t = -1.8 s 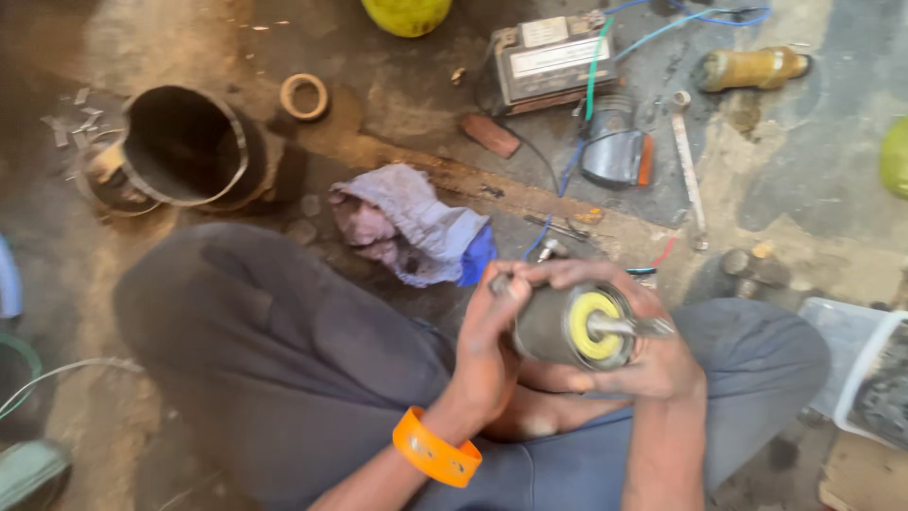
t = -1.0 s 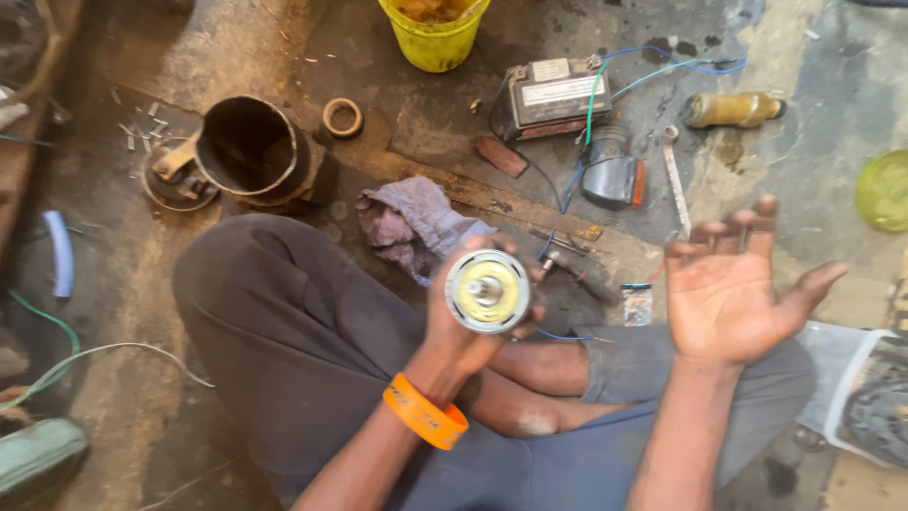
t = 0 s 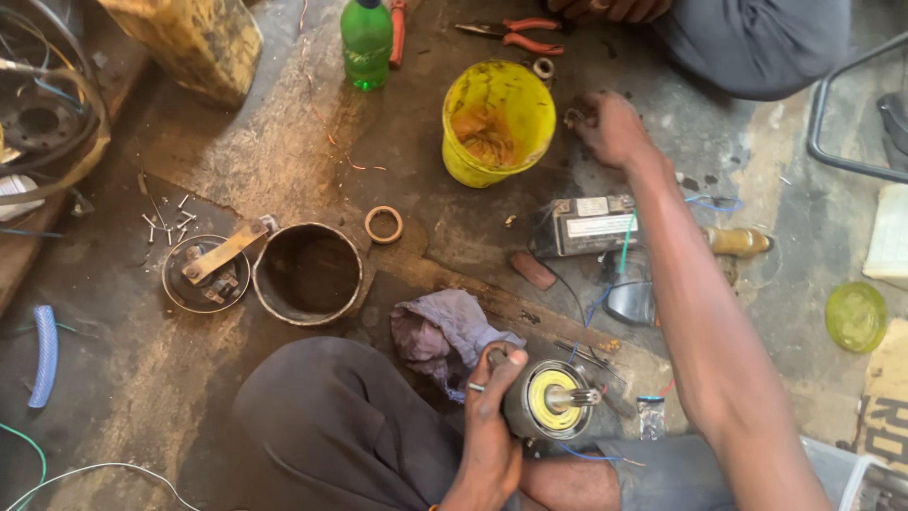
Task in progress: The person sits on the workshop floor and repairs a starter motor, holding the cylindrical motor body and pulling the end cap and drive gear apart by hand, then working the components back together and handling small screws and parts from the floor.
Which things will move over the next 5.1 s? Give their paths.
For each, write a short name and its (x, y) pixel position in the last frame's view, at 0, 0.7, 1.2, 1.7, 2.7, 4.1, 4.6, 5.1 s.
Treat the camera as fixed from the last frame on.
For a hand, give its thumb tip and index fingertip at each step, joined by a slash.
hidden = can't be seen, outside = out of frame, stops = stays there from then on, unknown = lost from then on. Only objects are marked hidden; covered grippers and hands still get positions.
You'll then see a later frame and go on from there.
cylindrical starter motor body with splined shaft: (545, 400) (540, 378) (541, 374) (540, 375) (565, 378) (599, 407) (601, 407) (606, 417)
small metal washer: (575, 116) (654, 197) (615, 140) (638, 169) (622, 372) (691, 409) (687, 405) (632, 415)
left hand: (515, 358)/(515, 366) (506, 341)/(509, 348) (504, 341)/(510, 349) (504, 343)/(511, 347) (535, 342)/(534, 353) (580, 366)/(562, 371) (583, 368)/(562, 366) (589, 370)/(573, 374)
right hand: (538, 111)/(540, 76) (657, 176)/(642, 155) (586, 112)/(581, 116) (606, 100)/(592, 125) (637, 388)/(633, 363) (707, 416)/(686, 392) (710, 413)/(684, 388) (710, 451)/(702, 398)

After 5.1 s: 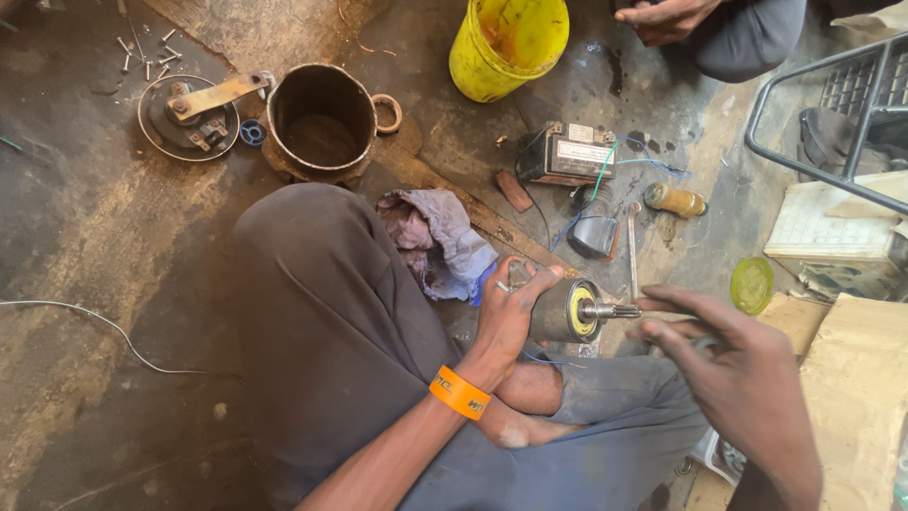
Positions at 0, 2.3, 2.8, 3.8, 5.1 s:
cylindrical starter motor body with splined shaft: (563, 311) (543, 317) (516, 308) stops
left hand: (556, 267)/(538, 278) (527, 278)/(520, 284) (500, 272)/(505, 275) (498, 274)/(503, 280) (497, 275)/(505, 282)
right hand: (649, 326)/(649, 286) (658, 79)/(659, 57) (601, 270)/(593, 273) (607, 273)/(610, 263) (595, 292)/(610, 271)

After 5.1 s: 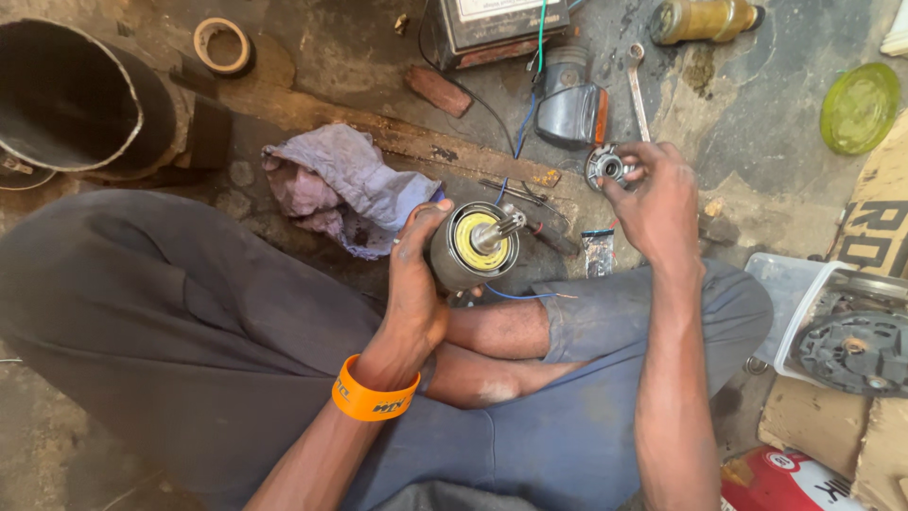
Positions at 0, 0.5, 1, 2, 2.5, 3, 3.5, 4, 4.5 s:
cylindrical starter motor body with splined shaft: (474, 246) (473, 246) (474, 247) (490, 249) (491, 249) (498, 249) (504, 304) (518, 287) (530, 244)
round silver motor end cap: (609, 168) (607, 169) (608, 170) (594, 214) (579, 214) (608, 213) (641, 220) (642, 217) (651, 201)
left hand: (436, 209)/(452, 213) (436, 208)/(450, 214) (437, 209)/(450, 218) (467, 205)/(464, 223) (468, 206)/(464, 221) (476, 207)/(473, 223) (501, 240)/(509, 241) (503, 227)/(511, 229) (443, 185)/(502, 206)
right hand: (601, 183)/(618, 151) (608, 187)/(614, 151) (624, 165)/(632, 142) (603, 213)/(581, 172) (626, 203)/(568, 177) (664, 186)/(595, 184) (694, 187)/(622, 202) (698, 182)/(624, 198) (707, 170)/(643, 160)

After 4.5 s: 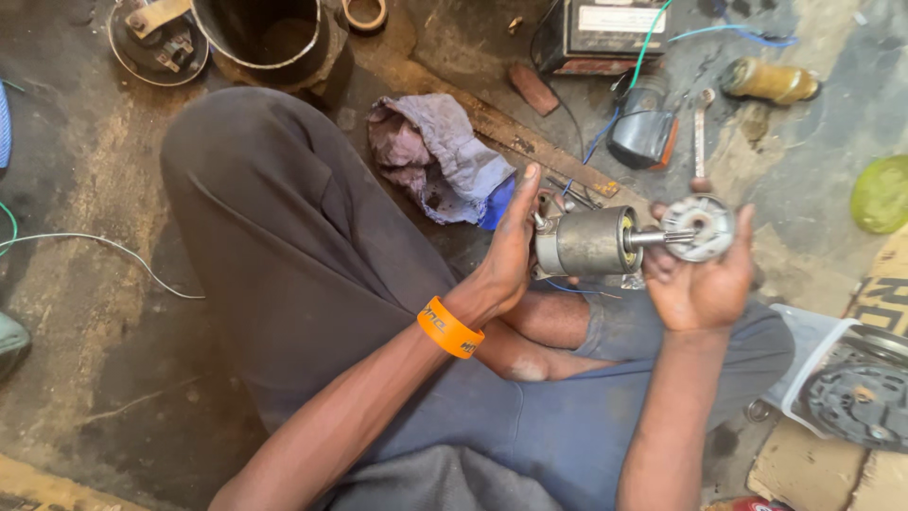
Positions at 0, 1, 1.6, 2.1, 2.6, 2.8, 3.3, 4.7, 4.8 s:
cylindrical starter motor body with splined shaft: (587, 241) (579, 252) (580, 255) (576, 256) (569, 258) (568, 260) (561, 259) (574, 283) (569, 277)
round silver motor end cap: (698, 229) (673, 259) (666, 260) (653, 261) (639, 263) (620, 261) (598, 261) (604, 294) (596, 286)
left hand: (523, 172)/(566, 205) (574, 220)/(550, 219) (577, 224)/(549, 222) (573, 218)/(545, 224) (564, 220)/(539, 226) (563, 224)/(539, 229) (554, 228)/(537, 236) (571, 247)/(532, 218) (569, 238)/(528, 209)
right hand: (755, 210)/(699, 191) (734, 257)/(672, 218) (729, 247)/(655, 225) (695, 244)/(640, 231) (647, 247)/(631, 232) (603, 257)/(612, 230) (591, 284)/(601, 240) (580, 325)/(608, 264) (572, 320)/(604, 258)

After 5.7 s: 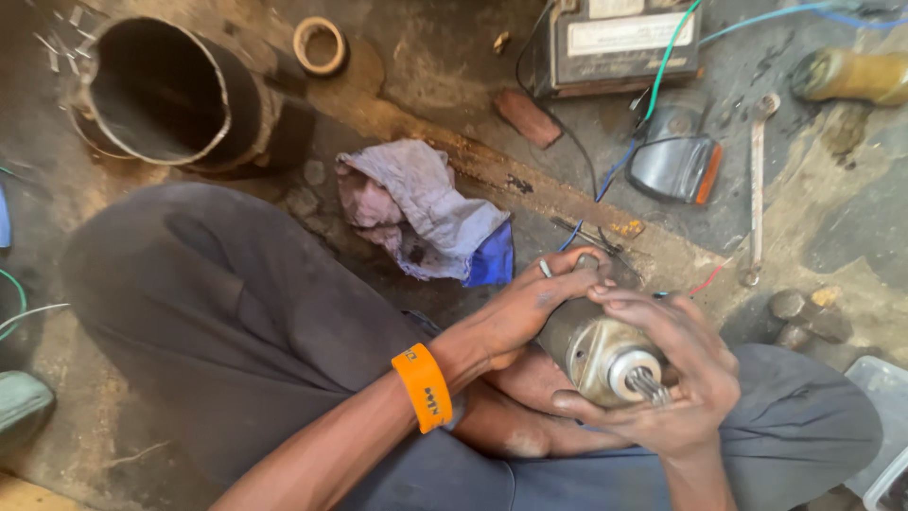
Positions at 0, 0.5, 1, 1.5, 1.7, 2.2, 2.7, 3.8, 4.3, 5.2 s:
cylindrical starter motor body with splined shaft: (585, 341) (592, 357) (591, 365) (591, 362) (591, 365) (593, 364) (590, 365) (577, 362) (587, 354) (589, 361)
round silver motor end cap: (619, 365) (626, 387) (628, 395) (631, 398) (631, 398) (632, 397) (620, 388) (606, 388) (622, 384) (625, 392)
left hand: (600, 280)/(607, 283) (611, 304)/(606, 305) (602, 369)/(609, 339) (602, 417)/(635, 333) (618, 307)/(622, 305) (616, 307)/(619, 306) (605, 306)/(613, 308) (596, 303)/(605, 300) (611, 328)/(609, 306) (615, 301)/(621, 307)
right hand: (551, 384)/(611, 300) (556, 394)/(628, 321) (553, 400)/(630, 331) (559, 402)/(638, 334) (554, 400)/(641, 333) (557, 399)/(650, 339) (543, 398)/(635, 327) (525, 408)/(621, 327) (548, 414)/(628, 326) (545, 409)/(656, 339)

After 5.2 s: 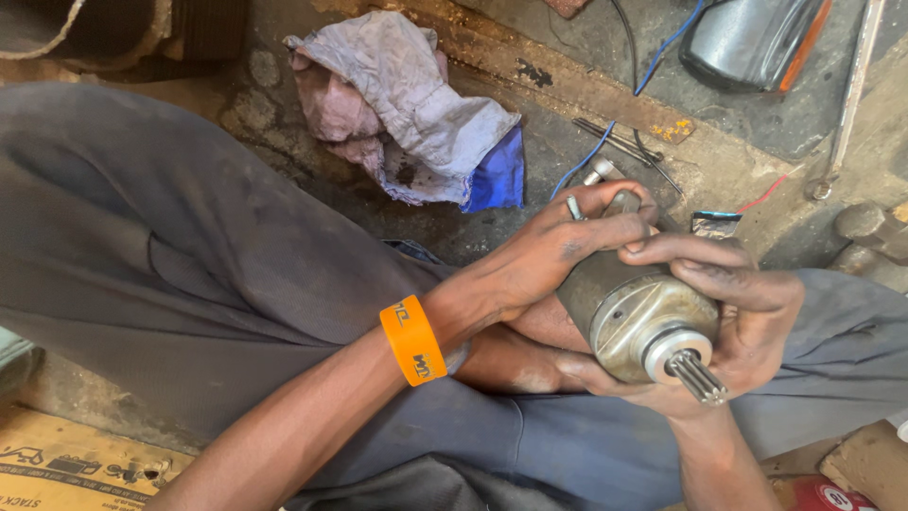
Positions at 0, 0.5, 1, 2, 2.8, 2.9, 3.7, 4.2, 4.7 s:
round silver motor end cap: (657, 334) (649, 346) (649, 348) (624, 343) (642, 328) (644, 341) (657, 347) (659, 345) (653, 358)
left hand: (649, 222)/(655, 228) (657, 276)/(665, 226) (646, 339)/(664, 237) (620, 241)/(642, 239) (653, 211)/(663, 215) (654, 221)/(665, 217) (663, 230)/(663, 243) (627, 374)/(667, 268) (618, 386)/(668, 273)
right hand: (559, 351)/(703, 271) (553, 351)/(693, 289) (554, 357)/(691, 294) (523, 392)/(666, 282) (561, 372)/(666, 258) (562, 366)/(679, 273) (587, 364)/(664, 275) (576, 357)/(710, 297) (551, 360)/(706, 306)

